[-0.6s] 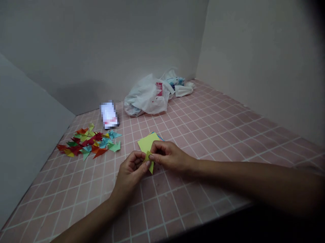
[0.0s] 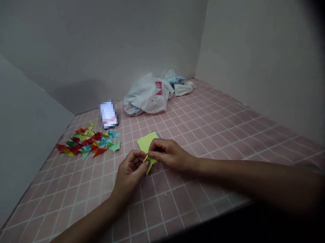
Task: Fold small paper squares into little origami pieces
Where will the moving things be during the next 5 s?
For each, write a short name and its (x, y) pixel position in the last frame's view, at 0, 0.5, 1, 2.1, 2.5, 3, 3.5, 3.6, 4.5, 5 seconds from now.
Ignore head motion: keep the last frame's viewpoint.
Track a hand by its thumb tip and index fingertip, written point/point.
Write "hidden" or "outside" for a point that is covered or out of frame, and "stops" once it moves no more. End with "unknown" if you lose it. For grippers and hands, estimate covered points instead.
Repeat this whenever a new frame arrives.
folded yellow origami paper: (149, 163) (149, 163) (147, 160) (149, 164) (149, 165) (151, 165) (150, 165) (149, 164) (141, 156) (147, 160)
left hand: (150, 160)/(147, 159) (150, 159)/(146, 158) (149, 157)/(144, 159) (147, 156)/(147, 161) (147, 158)/(147, 160) (147, 158)/(146, 161) (147, 158)/(146, 161) (146, 157)/(144, 160) (135, 151)/(137, 153) (143, 156)/(143, 155)
right hand: (149, 155)/(154, 158) (148, 155)/(153, 157) (148, 155)/(152, 156) (150, 154)/(151, 159) (151, 158)/(151, 162) (150, 158)/(150, 160) (150, 159)/(151, 163) (151, 158)/(152, 163) (148, 156)/(146, 152) (150, 154)/(151, 157)

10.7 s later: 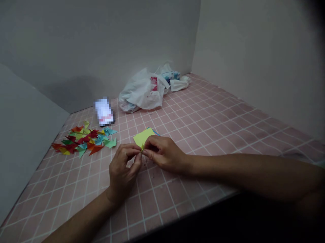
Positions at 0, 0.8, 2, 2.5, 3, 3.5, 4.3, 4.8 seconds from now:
folded yellow origami paper: (143, 148) (143, 149) (139, 150) (141, 149) (141, 147) (140, 149) (143, 155) (144, 154)
left hand: (138, 154)/(141, 154) (136, 152)/(137, 154) (137, 151)/(131, 140) (138, 155)/(140, 145) (138, 154)/(141, 153) (137, 150)/(135, 149) (141, 155)/(144, 149) (142, 154)/(140, 147)
right hand: (143, 152)/(147, 155) (150, 148)/(151, 152) (146, 150)/(147, 152) (142, 156)/(147, 154) (146, 151)/(146, 155) (145, 150)/(146, 155) (148, 154)/(148, 156) (150, 154)/(149, 155)

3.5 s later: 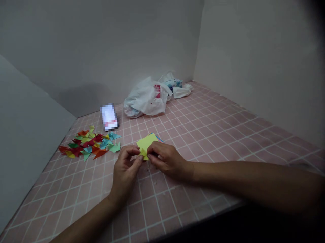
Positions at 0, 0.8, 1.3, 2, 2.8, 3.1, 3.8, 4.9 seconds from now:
folded yellow origami paper: (144, 154) (147, 161) (148, 160) (148, 159) (149, 160) (150, 161) (150, 163) (149, 168)
left hand: (141, 155)/(139, 154) (145, 160)/(149, 155) (146, 159)/(144, 152) (146, 160)/(144, 150) (147, 156)/(147, 154) (147, 157)/(148, 155) (148, 158)/(147, 160) (146, 158)/(145, 162)
right hand: (149, 155)/(150, 160) (152, 159)/(152, 161) (153, 159)/(153, 160) (153, 158)/(151, 159) (149, 155)/(151, 160) (151, 155)/(154, 158) (151, 158)/(152, 160) (144, 160)/(150, 162)

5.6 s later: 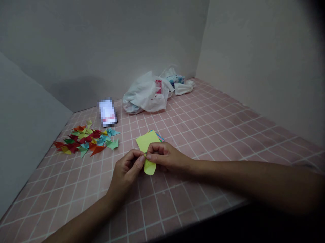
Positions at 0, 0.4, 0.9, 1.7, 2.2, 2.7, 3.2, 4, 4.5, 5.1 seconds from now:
folded yellow origami paper: (149, 165) (149, 166) (150, 169) (147, 164) (149, 159) (147, 159) (144, 158) (145, 152) (145, 160) (144, 161)
left hand: (145, 157)/(146, 160) (146, 156)/(147, 159) (146, 157)/(144, 163) (140, 155)/(140, 159) (144, 154)/(144, 154) (146, 155)/(141, 152) (141, 152)/(139, 154) (144, 155)/(140, 150) (143, 153)/(145, 158) (144, 153)/(144, 158)

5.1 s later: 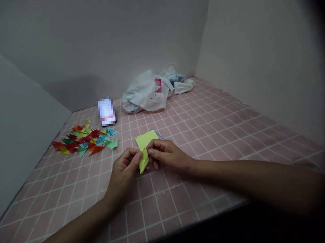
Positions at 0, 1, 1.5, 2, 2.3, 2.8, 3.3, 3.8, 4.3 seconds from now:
folded yellow origami paper: (144, 161) (143, 163) (144, 165) (144, 168) (145, 168) (145, 167) (143, 166) stops
left hand: (144, 153)/(143, 158) (145, 153)/(144, 159) (145, 155)/(144, 161) (146, 155)/(146, 161) (149, 156)/(147, 163) (148, 156)/(147, 164) (145, 153)/(145, 162) stops
right hand: (146, 153)/(148, 157) (146, 155)/(149, 159) (146, 157)/(151, 159) (147, 159)/(151, 160) (149, 160)/(151, 160) (148, 158)/(151, 159) (146, 158)/(149, 160) stops

